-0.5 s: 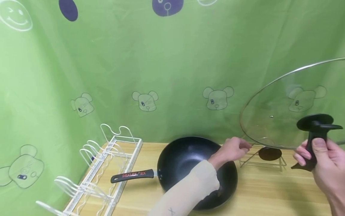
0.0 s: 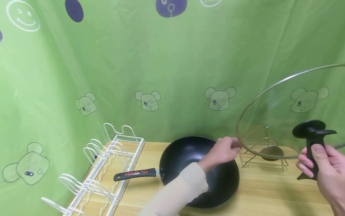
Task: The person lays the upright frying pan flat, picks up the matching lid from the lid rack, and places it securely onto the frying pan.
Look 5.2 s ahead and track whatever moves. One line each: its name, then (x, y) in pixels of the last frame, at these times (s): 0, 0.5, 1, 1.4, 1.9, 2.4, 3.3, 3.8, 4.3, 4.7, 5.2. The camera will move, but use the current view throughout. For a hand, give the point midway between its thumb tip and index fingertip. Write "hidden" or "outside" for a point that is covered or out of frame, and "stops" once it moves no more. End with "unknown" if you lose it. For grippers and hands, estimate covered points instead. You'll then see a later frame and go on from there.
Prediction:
glass pan lid with black handle: (300, 113) (281, 120) (256, 127) (244, 131) (229, 138) (218, 145) (209, 157) (207, 158) (205, 159) stops
left hand: (248, 147) (225, 146) (202, 150) (184, 153) (169, 157) (159, 165) (153, 176) (151, 173) (151, 173) stops
right hand: (313, 149) (295, 150) (277, 152) (268, 152) (255, 150) (241, 148) (229, 149) (225, 147) (222, 147) (221, 146) (218, 146)

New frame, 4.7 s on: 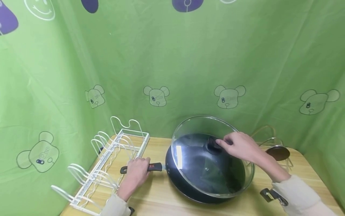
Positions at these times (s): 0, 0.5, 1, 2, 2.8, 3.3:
glass pan lid with black handle: (212, 156) (211, 157) (209, 160) (206, 166) stops
right hand: (230, 144) (227, 144) (223, 148) (219, 152) stops

